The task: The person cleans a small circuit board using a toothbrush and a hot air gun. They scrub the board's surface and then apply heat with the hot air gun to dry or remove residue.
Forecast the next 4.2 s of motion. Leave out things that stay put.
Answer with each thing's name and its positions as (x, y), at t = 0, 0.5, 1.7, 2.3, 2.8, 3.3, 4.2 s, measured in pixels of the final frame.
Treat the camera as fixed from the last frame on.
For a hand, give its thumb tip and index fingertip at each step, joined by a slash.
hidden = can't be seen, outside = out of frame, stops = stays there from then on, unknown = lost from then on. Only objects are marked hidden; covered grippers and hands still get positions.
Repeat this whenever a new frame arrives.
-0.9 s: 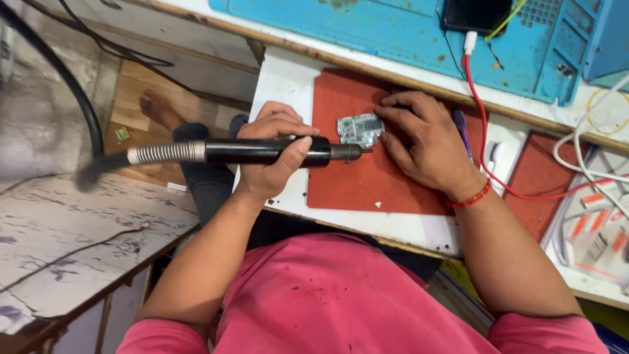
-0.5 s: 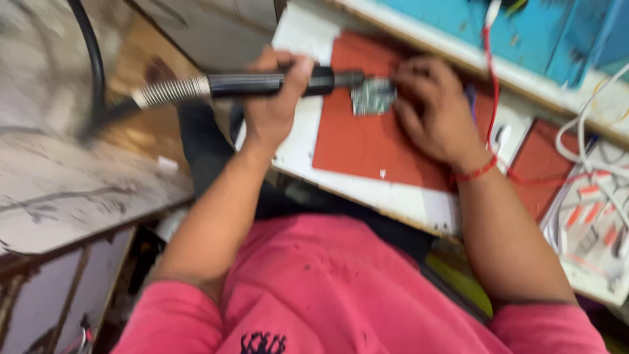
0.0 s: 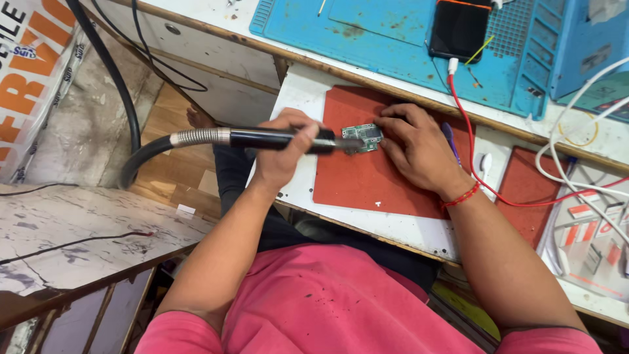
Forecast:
black hot air gun with hose: (281, 140) (270, 152) (279, 156) (279, 149) (277, 151) (275, 135) (284, 152)
left hand: (310, 125)/(313, 127) (300, 138)/(305, 132) (311, 141)/(310, 130) (317, 142)/(313, 130) (318, 145)/(313, 132) (311, 129)/(307, 117) (317, 145)/(314, 135)
right hand: (384, 145)/(376, 120) (382, 146)/(376, 120) (380, 145)/(377, 122) (380, 141)/(376, 116) (379, 136)/(378, 115) (385, 129)/(382, 118) (373, 275)/(362, 259)

